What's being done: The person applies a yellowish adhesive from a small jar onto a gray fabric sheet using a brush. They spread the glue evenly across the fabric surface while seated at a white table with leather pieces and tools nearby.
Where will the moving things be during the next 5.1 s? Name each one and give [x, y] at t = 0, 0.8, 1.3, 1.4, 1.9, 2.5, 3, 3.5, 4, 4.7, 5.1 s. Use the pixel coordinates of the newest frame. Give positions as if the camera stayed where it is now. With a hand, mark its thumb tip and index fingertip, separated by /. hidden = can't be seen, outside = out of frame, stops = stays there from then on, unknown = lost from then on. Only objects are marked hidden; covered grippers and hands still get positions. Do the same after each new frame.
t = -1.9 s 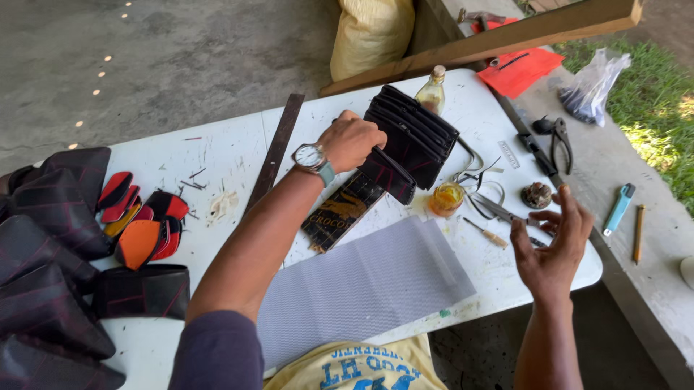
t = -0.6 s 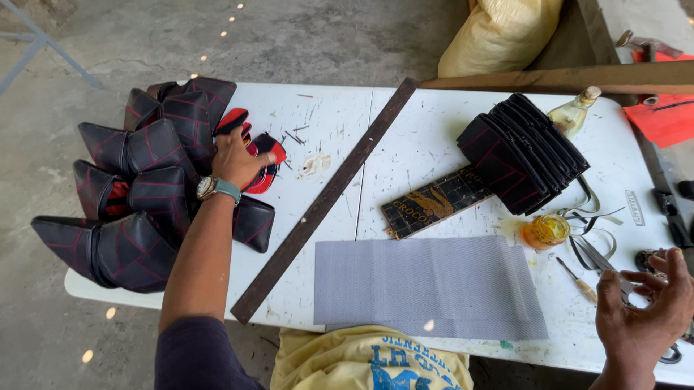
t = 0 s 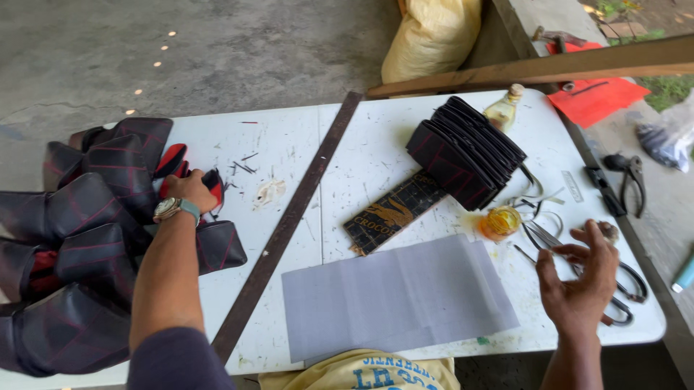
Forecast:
bunch of red, yellow and orange leather pieces: [180, 173] [310, 200] stops
gray fabric sheet: [396, 296] [396, 296] [421, 284] [422, 282] [417, 297] [423, 295] [381, 251] [443, 287] [465, 291] [399, 284] [387, 287]
gray fabric sheet: hidden hidden [415, 287] [415, 285] [409, 299] [413, 297] [403, 266] [384, 234] [384, 234] [384, 234] [356, 231]
left hand: [207, 201]/[199, 174] [346, 200]/[333, 153] [428, 333]/[435, 296] [435, 328]/[442, 291] [423, 279]/[411, 242] [404, 290]/[408, 248] [372, 228]/[370, 216] [438, 253]/[447, 246] [464, 277]/[478, 266] [345, 267]/[363, 234] [364, 244]/[372, 214]
right hand: [544, 251]/[589, 221] [529, 266]/[562, 230] [502, 316]/[535, 274] [506, 309]/[537, 272] [512, 308]/[555, 271] [516, 293]/[551, 267] [524, 289]/[559, 265] [535, 292]/[571, 269] [541, 280]/[532, 251] [473, 267]/[523, 226] [456, 268]/[493, 226]

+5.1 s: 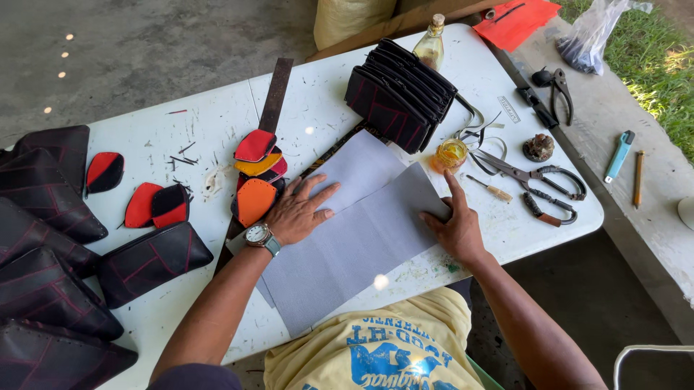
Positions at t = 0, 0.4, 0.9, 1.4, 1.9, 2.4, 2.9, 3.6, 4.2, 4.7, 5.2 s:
gray fabric sheet: [356, 245] [352, 238] [352, 238] [352, 238] [352, 238] [356, 235] [311, 223] [355, 211] [354, 227] stops
gray fabric sheet: [320, 200] [298, 202] [240, 199] [260, 198] stops
left hand: [332, 213]/[334, 181] [295, 208]/[283, 186] [317, 238]/[309, 195] [365, 256]/[373, 227] [340, 235]/[337, 209] [285, 279]/[252, 259] [210, 214]/[233, 195] [364, 176]/[379, 159] [400, 194]/[412, 177] [405, 201]/[425, 182] [406, 201]/[425, 184]
right hand: [424, 217]/[451, 170] [418, 215]/[440, 172] [443, 185]/[456, 143] [445, 186]/[446, 162] [462, 185]/[457, 160] [517, 146]/[533, 117] [513, 161]/[531, 128] [497, 196]/[502, 160] [457, 232]/[445, 189] [445, 233]/[440, 189] [434, 253]/[413, 214]

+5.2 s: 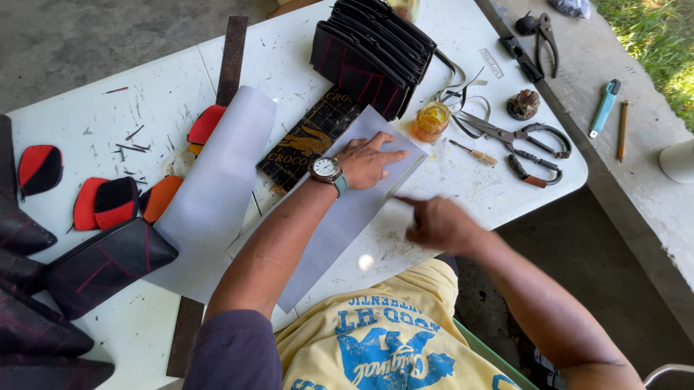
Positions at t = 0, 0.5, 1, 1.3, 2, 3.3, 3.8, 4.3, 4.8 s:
left hand: [385, 174]/[404, 154] [384, 175]/[404, 154] [382, 179]/[390, 153] [371, 186]/[376, 161] [356, 203]/[367, 180] [357, 227]/[377, 201] [364, 226]/[382, 200] [368, 223]/[386, 194] [338, 245]/[369, 211]
right hand: [415, 229]/[392, 189] [449, 174]/[419, 157] [460, 148]/[458, 115] [437, 144]/[428, 119] [445, 219]/[430, 147] [431, 143]/[427, 116] [446, 130]/[434, 106] [467, 230]/[447, 157] [412, 282]/[393, 223]

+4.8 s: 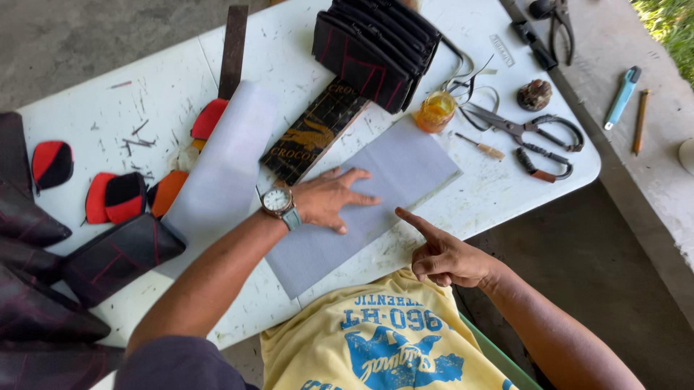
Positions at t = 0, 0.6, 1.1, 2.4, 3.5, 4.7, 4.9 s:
left hand: [346, 236]/[377, 201] [339, 232]/[379, 198] [340, 233]/[377, 199] [335, 231]/[376, 197] [340, 232]/[371, 207] [326, 230]/[364, 192] [330, 230]/[369, 193]
right hand: [419, 273]/[401, 213] [372, 314]/[340, 253] [340, 318]/[297, 279] [359, 283]/[325, 261] [434, 131]/[425, 112] [414, 275]/[367, 227] [374, 292]/[321, 253]

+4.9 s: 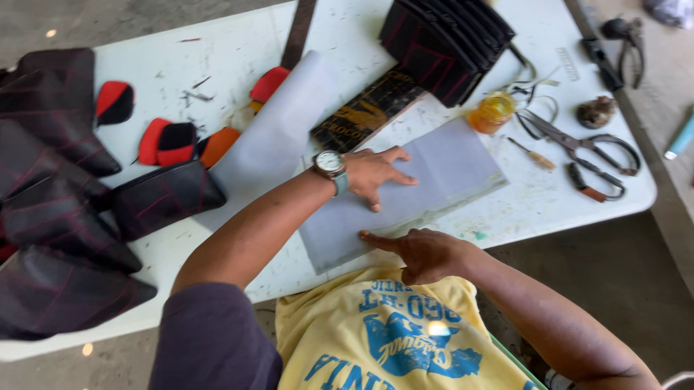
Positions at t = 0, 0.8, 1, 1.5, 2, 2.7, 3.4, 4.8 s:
left hand: [371, 212]/[416, 182] [363, 208]/[405, 175] [363, 200]/[404, 169] [370, 204]/[409, 171] [377, 204]/[415, 170] [367, 205]/[410, 172] stops
right hand: [412, 276]/[363, 231] [455, 172]/[449, 141] [509, 131]/[507, 100] [501, 124]/[494, 100] [533, 215]/[518, 141] [424, 274]/[374, 225] [401, 272]/[364, 226] [533, 177]/[499, 154]

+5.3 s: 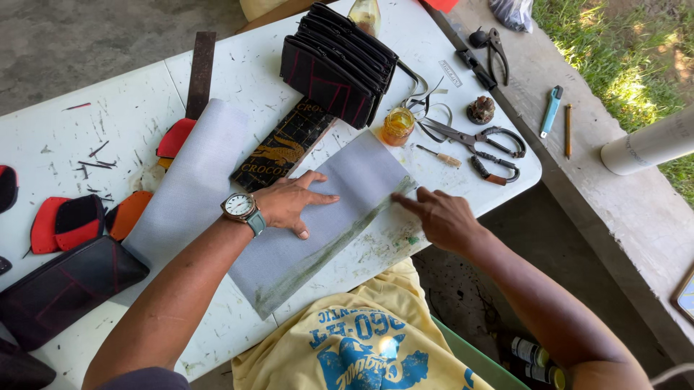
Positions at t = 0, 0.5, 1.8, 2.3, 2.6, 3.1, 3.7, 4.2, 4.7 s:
right hand: [424, 207]/[393, 197] [441, 196]/[416, 163] [417, 146]/[411, 132] [470, 163]/[458, 118] [430, 212]/[411, 165] [393, 270]/[348, 216] [307, 315]/[247, 287] [414, 207]/[391, 179] [422, 175]/[396, 155]

